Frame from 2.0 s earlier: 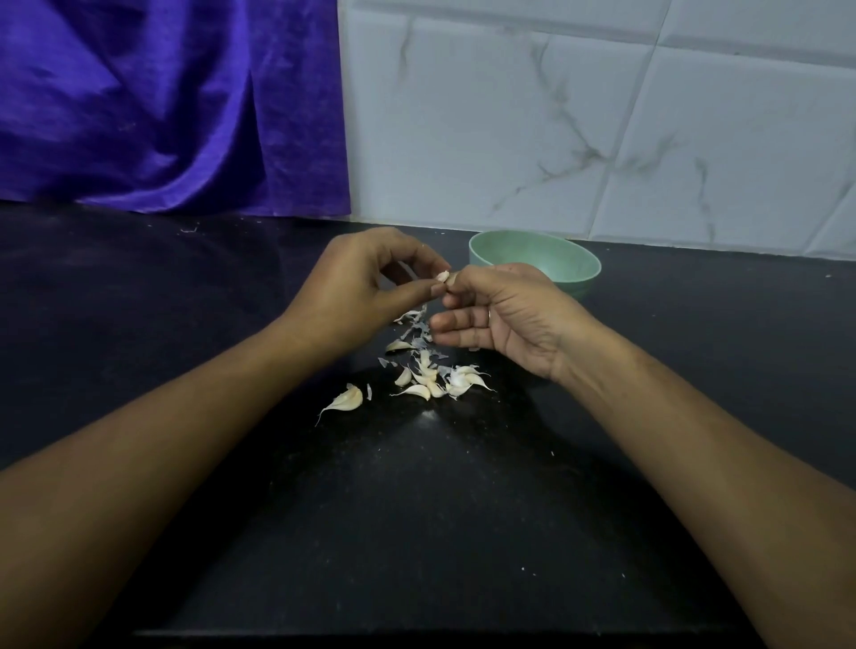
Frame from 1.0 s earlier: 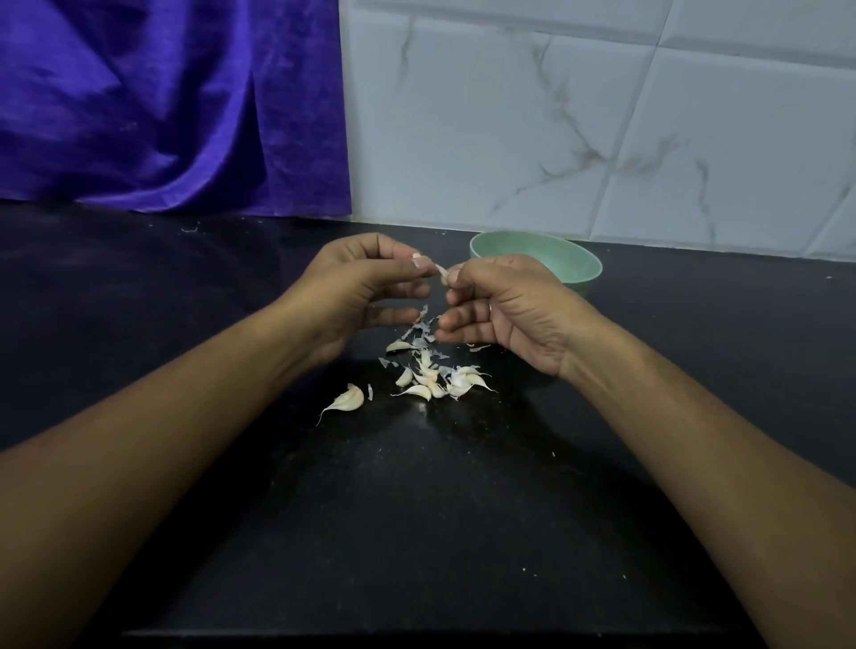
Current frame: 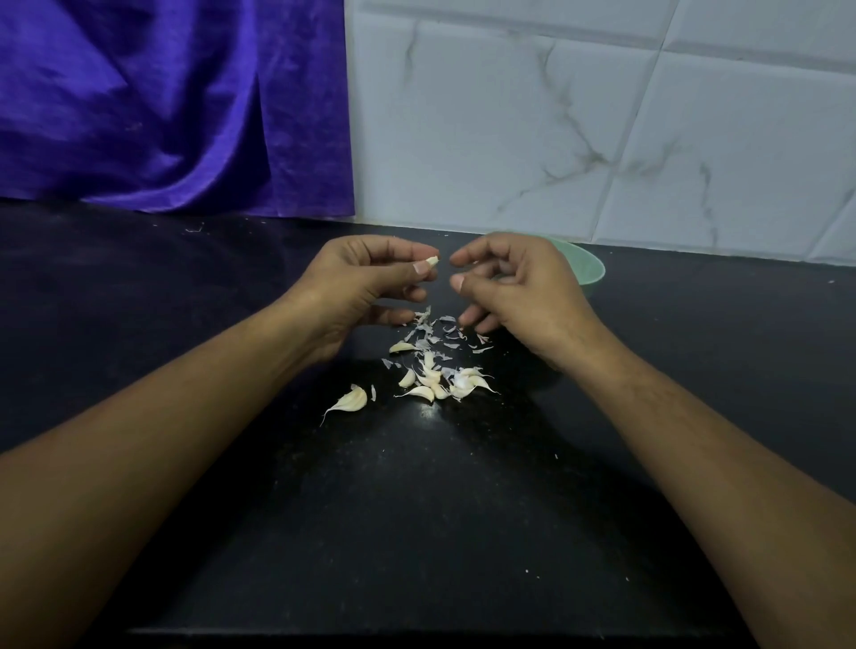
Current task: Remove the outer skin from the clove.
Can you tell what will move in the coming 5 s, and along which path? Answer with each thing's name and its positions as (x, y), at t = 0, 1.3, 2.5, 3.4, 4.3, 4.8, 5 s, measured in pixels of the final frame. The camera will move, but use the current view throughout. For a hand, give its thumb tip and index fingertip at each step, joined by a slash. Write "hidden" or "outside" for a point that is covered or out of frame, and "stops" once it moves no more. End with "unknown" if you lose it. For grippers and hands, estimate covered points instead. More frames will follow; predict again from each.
small garlic clove: (431, 261) (446, 284) (442, 284) (439, 289) (447, 266) (444, 271) (444, 273)
left hand: (430, 269)/(434, 258) (437, 285)/(436, 270) (431, 284)/(431, 270) (428, 284)/(436, 273) (433, 265)/(439, 262) (439, 272)/(433, 269) (440, 278)/(434, 277)
right hand: (460, 281)/(455, 266) (444, 296)/(446, 281) (440, 293)/(446, 289) (441, 296)/(443, 290) (449, 280)/(450, 274) (448, 277)/(445, 272) (447, 284)/(447, 274)

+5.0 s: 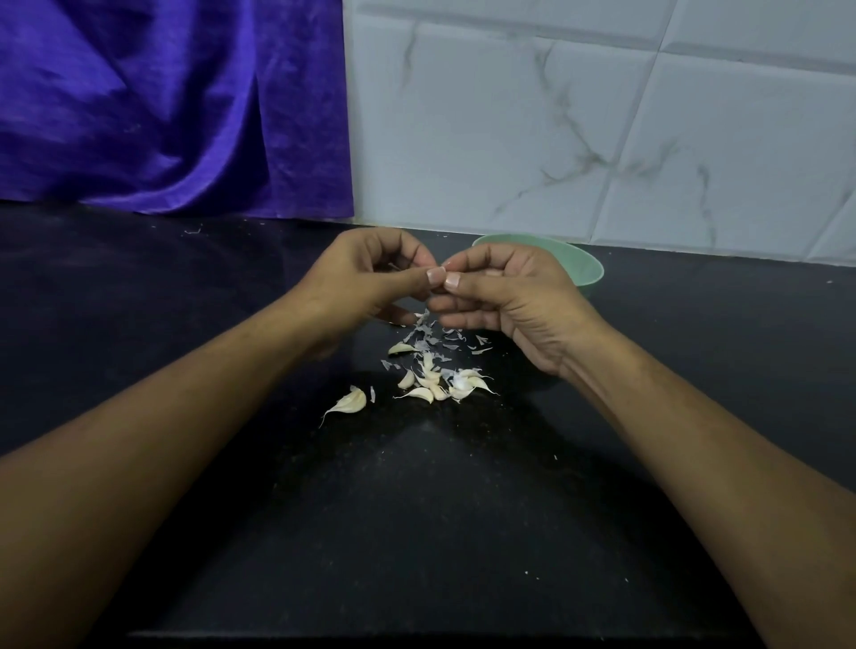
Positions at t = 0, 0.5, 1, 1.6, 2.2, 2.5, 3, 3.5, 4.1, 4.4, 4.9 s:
left hand: (439, 279)/(433, 278) (443, 285)/(438, 288) (444, 274)/(439, 273) (435, 280)/(430, 283) (436, 265)/(437, 277) (425, 254)/(425, 265) (435, 270)/(427, 278) (433, 272)/(432, 281) (443, 286)/(440, 288) (444, 284)/(433, 288) (439, 279)/(432, 281)

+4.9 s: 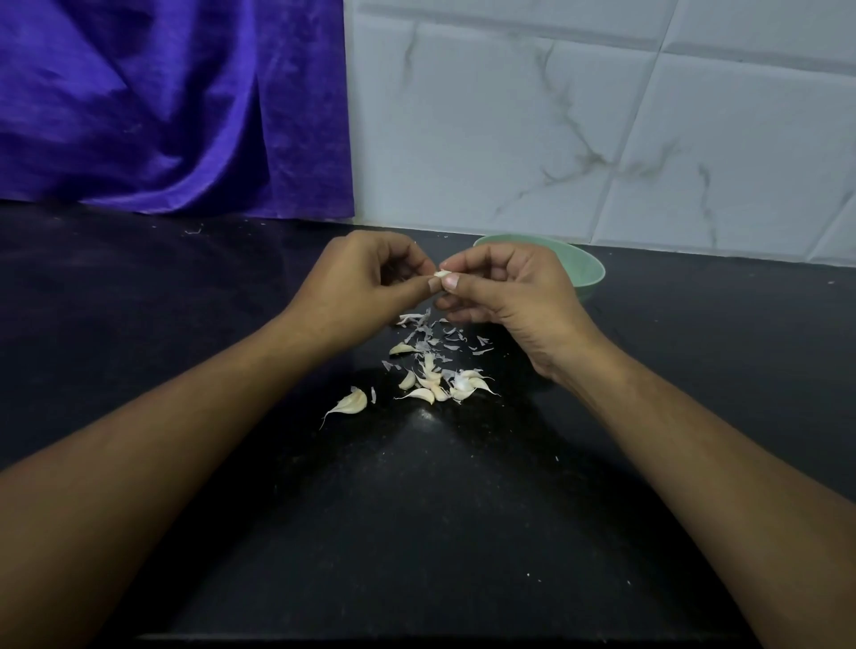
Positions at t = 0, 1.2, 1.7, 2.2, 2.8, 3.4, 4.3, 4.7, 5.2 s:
small garlic clove: (443, 274) (442, 264) (442, 272) (444, 278) (441, 281) (435, 279) (458, 249) (465, 241) (541, 227)
left hand: (440, 279)/(432, 281) (440, 271)/(437, 280) (427, 254)/(428, 290) (435, 279)/(437, 286) (435, 282)/(440, 294) (432, 283)/(431, 294) (415, 269)/(422, 293) (432, 284)/(410, 284) (423, 284)/(421, 278)
right hand: (450, 286)/(448, 278) (446, 285)/(445, 268) (441, 289)/(444, 275) (445, 287)/(452, 281) (451, 289)/(449, 289) (444, 289)/(442, 282) (464, 256)/(460, 247) (473, 248)/(471, 240) (548, 227)/(546, 223)

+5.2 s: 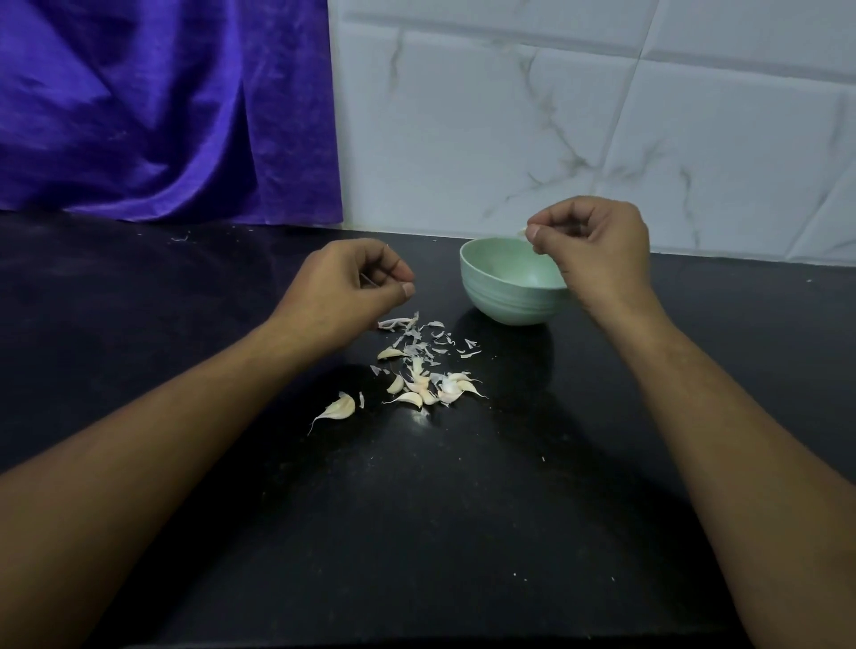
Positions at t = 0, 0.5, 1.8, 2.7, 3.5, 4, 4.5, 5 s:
slender garlic clove: (389, 353) (389, 353) (418, 323) (428, 295) (420, 309) (432, 296) (410, 248) (414, 280)
left hand: (410, 289)/(408, 283) (405, 271)/(380, 300) (421, 314)/(412, 312) (419, 286)/(417, 283) (425, 315)/(420, 306) (431, 303)/(431, 295) (413, 263)/(410, 255) (416, 270)/(408, 271)
right hand: (532, 231)/(531, 228) (453, 261)/(449, 281) (418, 337)/(420, 328) (434, 303)/(424, 305) (438, 316)/(436, 323) (442, 304)/(436, 310) (434, 302)/(431, 312) (440, 289)/(432, 298)

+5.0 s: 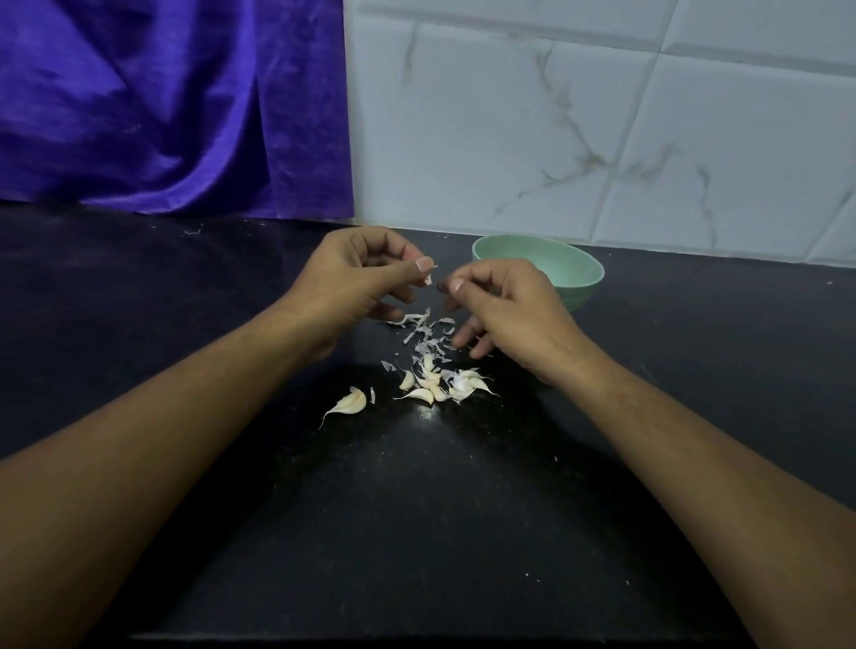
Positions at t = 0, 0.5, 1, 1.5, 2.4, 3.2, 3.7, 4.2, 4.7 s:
slender garlic clove: (427, 276) (431, 285) (436, 288) (436, 279) (435, 271) (413, 263) (420, 268) (437, 268) (436, 273)
left hand: (429, 265)/(421, 267) (435, 274)/(419, 282) (439, 276)/(423, 288) (438, 266)/(428, 283) (426, 250)/(434, 265) (407, 240)/(416, 256) (416, 252)/(422, 261) (434, 275)/(433, 265) (428, 282)/(432, 265)
right hand: (453, 285)/(444, 294) (438, 292)/(437, 304) (448, 299)/(444, 310) (448, 291)/(441, 300) (451, 292)/(443, 297) (458, 301)/(460, 302) (459, 293)/(455, 292) (443, 285)/(447, 273) (442, 289)/(442, 281)

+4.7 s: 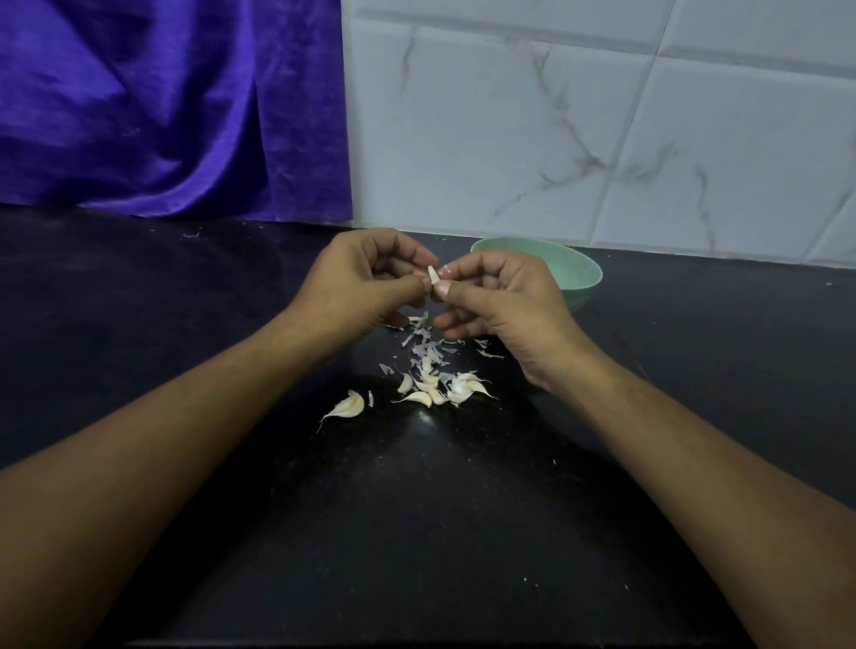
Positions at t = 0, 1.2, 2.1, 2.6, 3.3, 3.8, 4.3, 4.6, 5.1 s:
slender garlic clove: (433, 276) (436, 286) (439, 280) (481, 232) (446, 270) (442, 276) (439, 282) (441, 276) (434, 276)
left hand: (426, 285)/(430, 268) (419, 281)/(422, 295) (424, 283)/(424, 294) (419, 283)/(419, 298) (436, 295)/(433, 281) (441, 287)/(430, 292) (436, 288)/(435, 290) (433, 287)/(435, 289) (426, 287)/(432, 296)
right hand: (440, 292)/(440, 283) (442, 294)/(437, 285) (435, 294)/(443, 286) (468, 247)/(475, 238) (448, 281)/(449, 272) (443, 284)/(443, 274) (444, 282)/(447, 280) (447, 274)/(449, 274) (441, 273)/(436, 283)

